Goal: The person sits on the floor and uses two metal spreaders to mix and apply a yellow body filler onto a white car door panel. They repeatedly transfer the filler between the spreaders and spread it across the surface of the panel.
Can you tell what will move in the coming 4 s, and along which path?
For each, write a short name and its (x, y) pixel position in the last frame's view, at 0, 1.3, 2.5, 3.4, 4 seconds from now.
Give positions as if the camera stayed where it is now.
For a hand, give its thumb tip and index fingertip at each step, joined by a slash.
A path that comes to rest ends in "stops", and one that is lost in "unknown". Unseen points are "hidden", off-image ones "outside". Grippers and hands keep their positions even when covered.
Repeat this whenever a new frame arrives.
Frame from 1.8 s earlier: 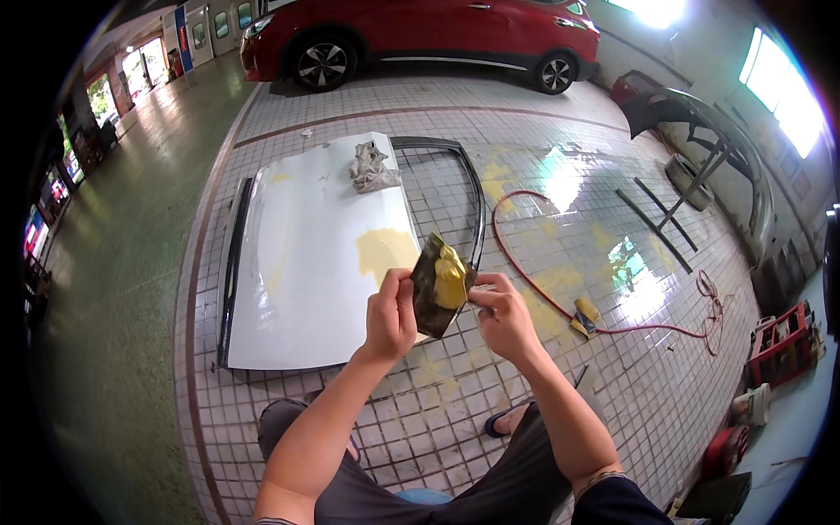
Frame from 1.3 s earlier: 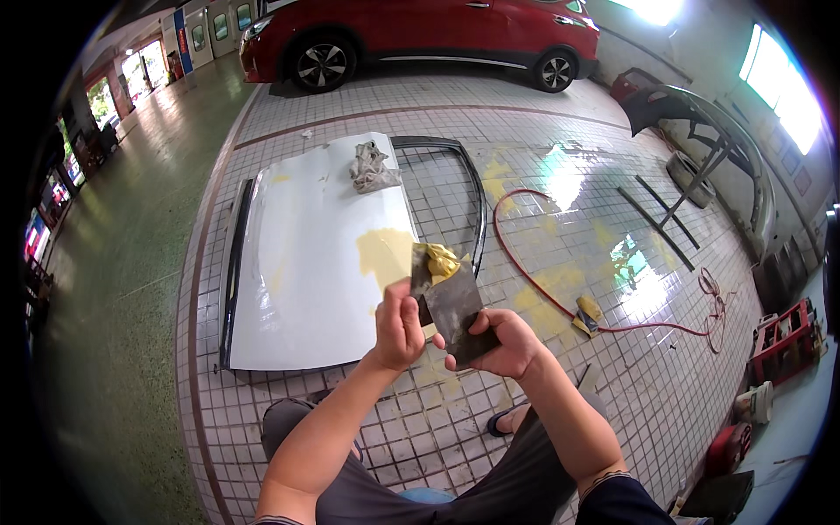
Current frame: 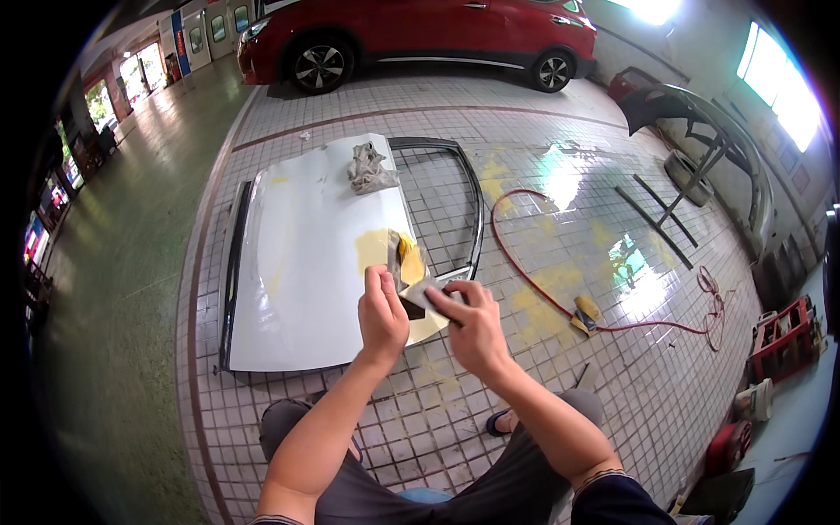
dark metal spreader: (404, 276) (435, 297) (425, 279) (419, 270) (439, 291)
dark metal spreader: (430, 294) (466, 315) (483, 276) (472, 291) (479, 287)
lump of yellow body filler: (409, 260) (457, 275) (439, 274) (435, 261) (455, 291)
left hand: (386, 272)/(390, 273) (419, 294)/(423, 288) (393, 267)/(400, 265) (393, 269)/(396, 263) (415, 276)/(418, 278)
right hand: (459, 323)/(432, 289) (484, 328)/(449, 307) (482, 304)/(466, 266) (477, 319)/(460, 298) (482, 313)/(466, 289)

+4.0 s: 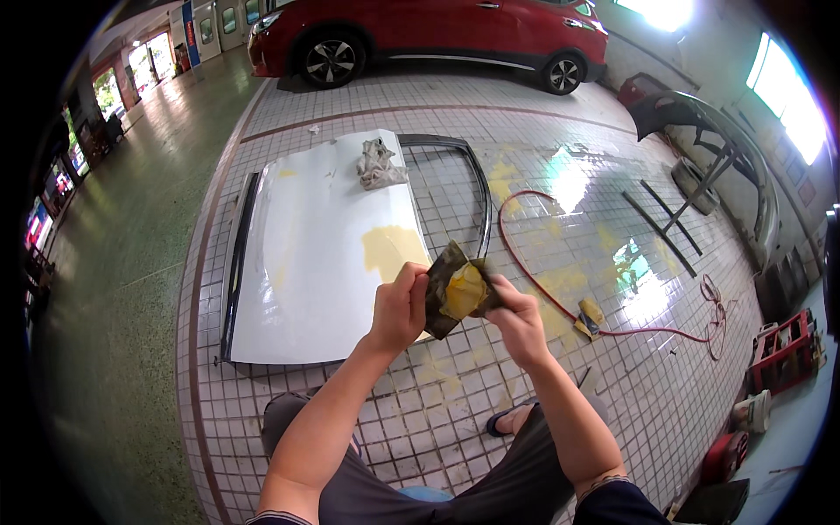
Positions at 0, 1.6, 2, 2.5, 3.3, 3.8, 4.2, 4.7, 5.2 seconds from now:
dark metal spreader: (448, 290) (428, 280) (449, 287) (408, 294) (451, 294) (413, 263) (439, 295) (456, 295) (407, 272)
dark metal spreader: (487, 287) (503, 273) (478, 293) (478, 306) (488, 288) (451, 320) (470, 314) (495, 281) (438, 297)
lump of yellow body filler: (463, 290) (499, 242) (456, 263) (426, 267) (462, 274) (415, 243) (466, 269) (479, 264) (415, 259)
left hand: (424, 274)/(426, 276) (412, 271)/(411, 273) (421, 274)/(425, 277) (415, 280)/(412, 304) (426, 277)/(425, 279) (398, 276)/(404, 268) (433, 296)/(435, 292) (424, 277)/(429, 280) (392, 273)/(396, 274)
right hand: (489, 313)/(474, 289) (508, 300)/(481, 270) (487, 310)/(471, 293) (503, 315)/(460, 307) (493, 311)/(472, 288) (471, 325)/(442, 314) (487, 315)/(449, 305) (494, 304)/(477, 286) (465, 327)/(442, 295)

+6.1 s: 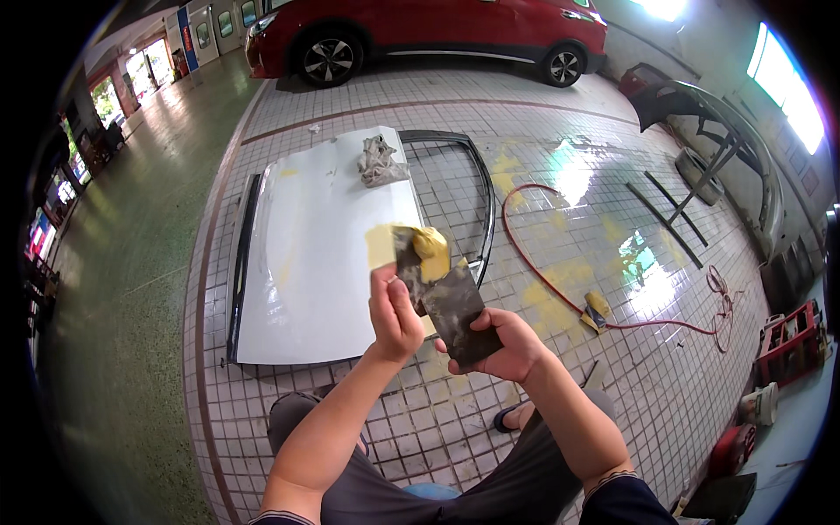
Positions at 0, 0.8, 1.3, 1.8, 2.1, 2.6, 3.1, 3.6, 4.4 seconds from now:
dark metal spreader: (412, 265) (461, 298) (413, 268) (458, 296) (430, 267) (440, 287) (425, 268) (455, 293) (456, 293)
dark metal spreader: (459, 315) (493, 277) (440, 287) (498, 274) (509, 272) (470, 309) (508, 269) (490, 287) (497, 273)
lump of yellow body filler: (430, 251) (468, 264) (419, 254) (467, 282) (434, 252) (462, 261) (499, 242) (468, 267) (471, 279)
left hand: (398, 283)/(405, 270) (430, 280)/(434, 280) (396, 261)/(402, 266) (432, 277)/(438, 279) (403, 262)/(410, 262) (432, 290)/(437, 277) (399, 256)/(404, 266) (429, 279)/(430, 280) (429, 274)/(431, 274)
right hand: (476, 325)/(446, 315) (493, 307)/(475, 285) (474, 313)/(451, 282) (500, 307)/(480, 273) (517, 300)/(488, 272) (486, 322)/(451, 308) (515, 298)/(491, 270) (496, 311)/(477, 299) (503, 301)/(484, 269)

